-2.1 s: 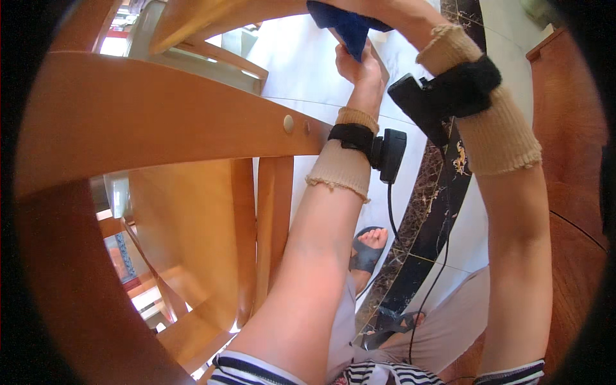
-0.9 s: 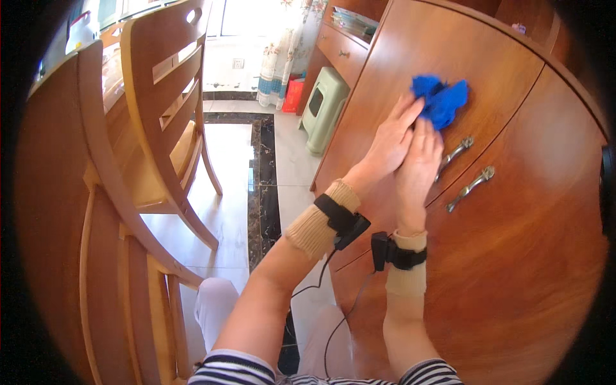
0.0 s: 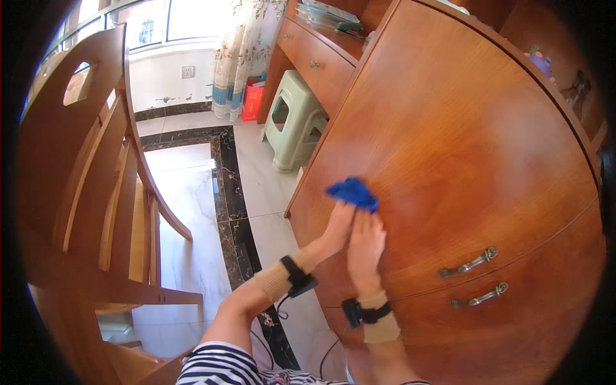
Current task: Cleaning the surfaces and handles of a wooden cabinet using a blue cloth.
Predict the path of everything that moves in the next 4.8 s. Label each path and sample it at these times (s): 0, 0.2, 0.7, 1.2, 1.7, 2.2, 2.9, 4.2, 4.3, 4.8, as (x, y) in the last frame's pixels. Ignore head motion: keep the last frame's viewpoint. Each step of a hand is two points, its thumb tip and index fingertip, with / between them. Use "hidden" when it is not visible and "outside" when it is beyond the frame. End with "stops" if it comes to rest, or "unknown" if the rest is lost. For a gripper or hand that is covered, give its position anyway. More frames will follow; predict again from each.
blue cloth: (353, 193) (484, 80) (363, 147) (320, 132) (441, 41) (329, 207) (318, 204) (469, 168) (457, 68) (553, 170)
left hand: (364, 198)/(367, 183) (466, 96)/(481, 77) (365, 150)/(369, 149) (314, 140)/(321, 135) (461, 73)/(457, 59) (314, 188)/(314, 181) (328, 195)/(330, 192) (466, 182)/(481, 164) (456, 91)/(460, 77) (538, 187)/(562, 175)
right hand: (364, 221)/(369, 202) (449, 110)/(456, 92) (365, 177)/(366, 168) (321, 159)/(322, 150) (365, 212)/(365, 193) (324, 262)/(323, 255) (330, 290)/(329, 286) (340, 295)/(342, 290) (339, 295)/(341, 290) (365, 309)/(364, 299)

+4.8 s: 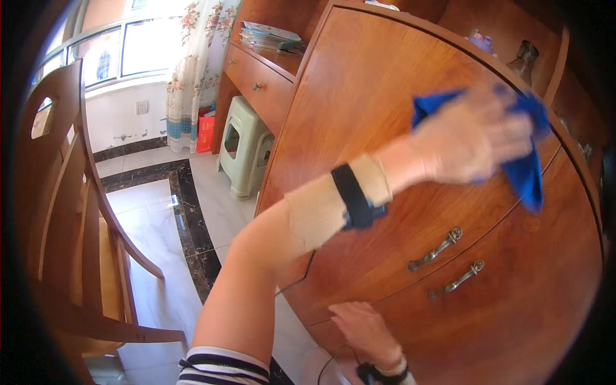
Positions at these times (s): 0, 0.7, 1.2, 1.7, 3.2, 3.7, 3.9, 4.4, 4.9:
blue cloth: (501, 135) (333, 74) (394, 172) (299, 234) (310, 282) (354, 288) (390, 284) (399, 278) (456, 306)
left hand: (487, 156)/(512, 137) (343, 75)/(331, 49) (400, 194)/(407, 164) (311, 228)/(306, 224) (326, 291)/(315, 277) (369, 298)/(365, 277) (394, 303)/(403, 288) (404, 289)/(409, 271) (455, 334)/(464, 310)
right hand: (335, 319)/(332, 310) (498, 288)/(499, 271) (415, 292)/(411, 283) (394, 287)/(388, 281) (416, 337)/(413, 334) (422, 354)/(423, 351) (412, 356)/(413, 353) (408, 354)/(409, 350) (439, 355)/(444, 341)

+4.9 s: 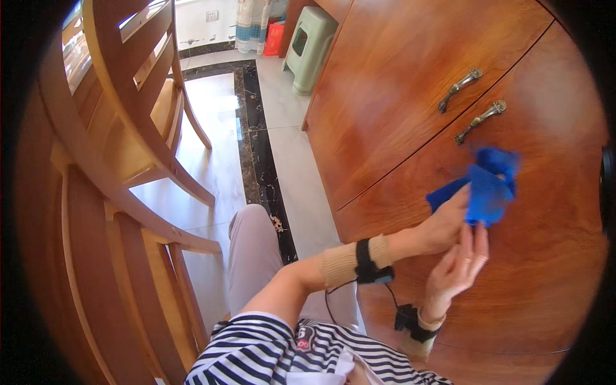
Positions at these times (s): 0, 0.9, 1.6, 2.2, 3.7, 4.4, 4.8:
blue cloth: (484, 188) (454, 167) (494, 196) (443, 214) (572, 152) (395, 204) (346, 190)
left hand: (479, 226)/(492, 198) (453, 206)/(452, 165) (478, 217)/(488, 199) (429, 232)/(443, 206) (469, 146)/(498, 111) (383, 240)/(399, 209) (334, 207)/(341, 198)
right hand: (457, 245)/(467, 224) (437, 206)/(448, 184) (477, 226)/(494, 201) (439, 237)/(446, 220) (573, 164)/(588, 144) (399, 225)/(405, 207) (341, 201)/(342, 188)

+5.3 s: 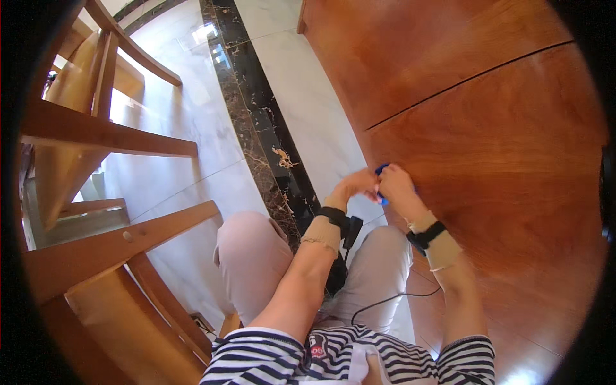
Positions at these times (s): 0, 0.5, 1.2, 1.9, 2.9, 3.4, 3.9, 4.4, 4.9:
blue cloth: (383, 183) (440, 197) (574, 279) (499, 248) hidden (560, 208) (418, 211) (557, 89) (378, 152)
left hand: (377, 190)/(377, 189) (420, 174)/(412, 176) (438, 153)/(427, 161) (491, 229)/(494, 223) unknown
right hand: (380, 187)/(381, 181) (442, 226)/(441, 207) (538, 294)/(556, 287) (496, 282)/(511, 269) unknown

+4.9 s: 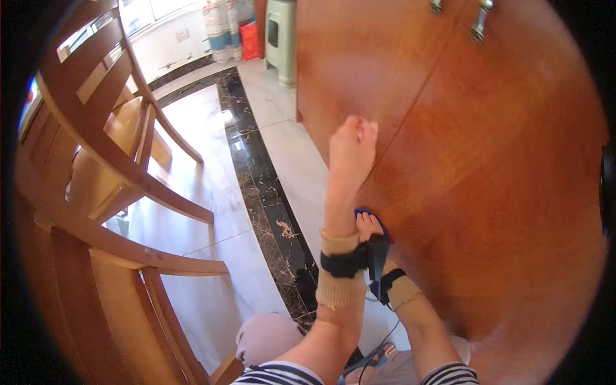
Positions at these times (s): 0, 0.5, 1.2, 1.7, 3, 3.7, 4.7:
blue cloth: (369, 219) (366, 244) (379, 280) hidden outside outside outside
left hand: (371, 123)/(365, 125) (345, 187)/(339, 190) (382, 282)/(376, 274) unknown
right hand: (357, 227)/(359, 220) (361, 246)/(361, 244) (385, 289)/(381, 287) unknown

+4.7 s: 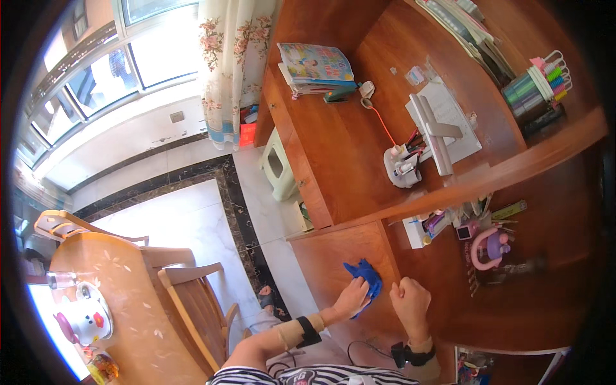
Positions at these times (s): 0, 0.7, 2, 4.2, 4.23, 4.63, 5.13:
blue cloth: (366, 281) (428, 312) (428, 312) outside outside outside outside
left hand: (367, 295)/(367, 282) (410, 328)/(415, 322) (425, 310)/(433, 308) outside outside outside outside
right hand: (394, 286)/(402, 292) (419, 334)/(423, 334) (413, 380)/(418, 377) outside outside outside outside

